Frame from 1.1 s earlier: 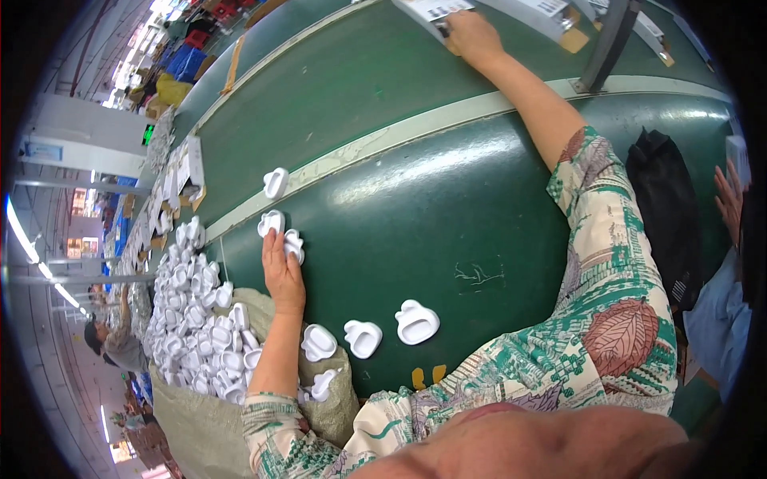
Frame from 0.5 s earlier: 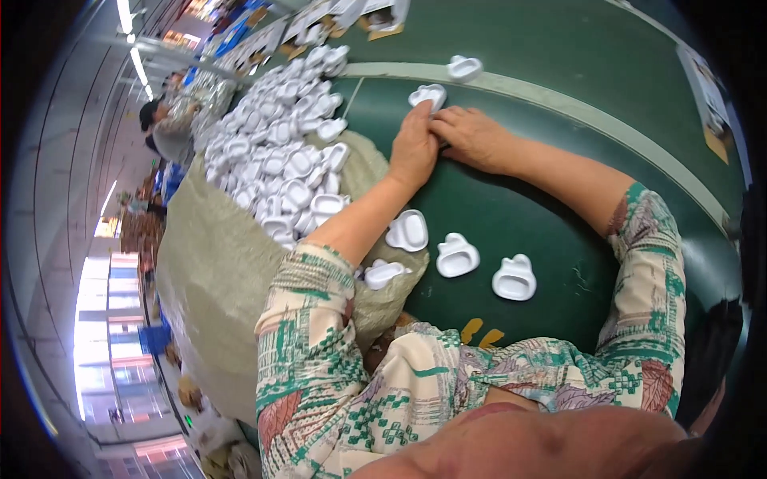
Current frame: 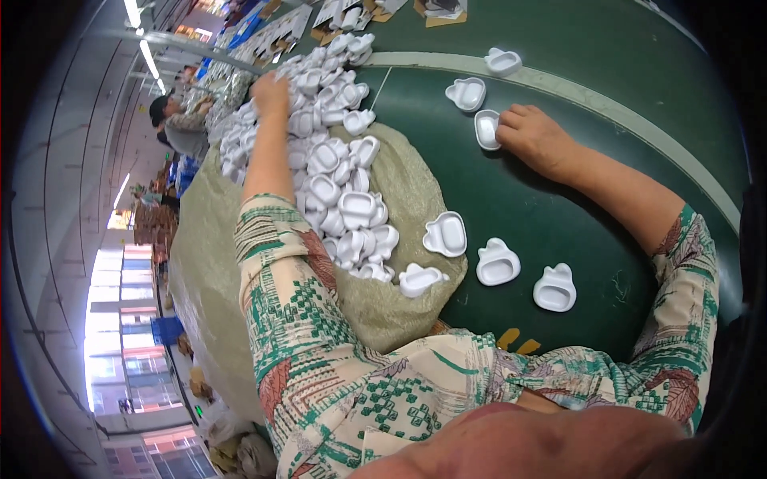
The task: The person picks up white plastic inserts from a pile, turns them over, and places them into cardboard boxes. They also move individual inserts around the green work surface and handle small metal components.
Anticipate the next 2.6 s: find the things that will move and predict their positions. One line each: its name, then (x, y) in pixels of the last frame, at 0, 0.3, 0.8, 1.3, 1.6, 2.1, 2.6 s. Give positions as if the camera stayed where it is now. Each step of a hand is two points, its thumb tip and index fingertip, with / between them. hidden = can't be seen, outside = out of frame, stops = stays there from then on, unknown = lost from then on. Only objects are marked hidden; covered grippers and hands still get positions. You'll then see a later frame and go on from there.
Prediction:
white plastic insert: (488, 129) (499, 130) (491, 133) (497, 80) (567, 27) hidden hidden
bunch of white plastic inserts: hidden (316, 112) (372, 108) (439, 123) (468, 145) (500, 183) (500, 183)
white plastic insert: (503, 61) (503, 61) (503, 61) (503, 61) (503, 61) (503, 61) (571, 61)
left hand: (285, 77)/(275, 71) (293, 88)/(284, 97) (372, 86)/(364, 87) (454, 103)/(438, 87) (476, 127)/(466, 108) (496, 133)/(493, 112) (575, 61)/(569, 39)
right hand: (511, 143)/(507, 138) (516, 146)/(518, 142) (510, 146)/(508, 141) (520, 100)/(521, 94) (578, 40)/(576, 36) (617, 32)/(613, 25) (592, 74)/(589, 65)

